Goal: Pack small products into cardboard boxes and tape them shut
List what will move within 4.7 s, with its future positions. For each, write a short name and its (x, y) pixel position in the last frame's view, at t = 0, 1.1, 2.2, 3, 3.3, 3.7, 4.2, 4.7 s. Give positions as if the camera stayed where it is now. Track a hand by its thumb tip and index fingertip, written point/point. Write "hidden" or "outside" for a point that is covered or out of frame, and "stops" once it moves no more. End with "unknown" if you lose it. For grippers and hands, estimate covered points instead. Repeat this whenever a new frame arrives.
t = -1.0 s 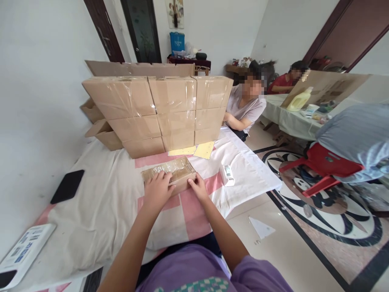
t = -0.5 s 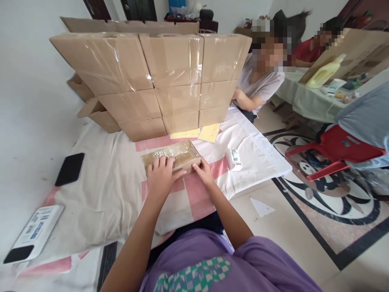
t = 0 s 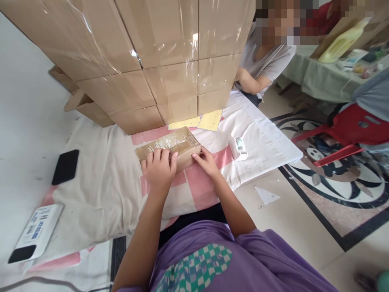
left hand: (174, 154)/(169, 155) (241, 162)/(244, 140) (242, 160)/(243, 138) (244, 162)/(243, 139) stops
right hand: (193, 155)/(192, 148) (254, 149)/(248, 150) (243, 152)/(245, 154) (241, 155)/(242, 160) (245, 155)/(244, 158) (243, 155)/(243, 164) (243, 158)/(242, 162) (244, 162)/(242, 166)

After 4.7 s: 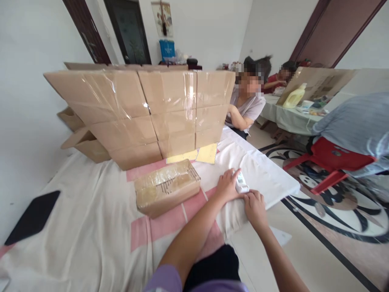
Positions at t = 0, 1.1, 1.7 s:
piece of clear tape: hidden (160, 197) (183, 174)
left hand: (246, 195)/(240, 169) (157, 192)/(154, 198) (184, 170)/(181, 173)
right hand: (246, 194)/(244, 198) (190, 170)/(186, 160) (194, 169)/(183, 156)

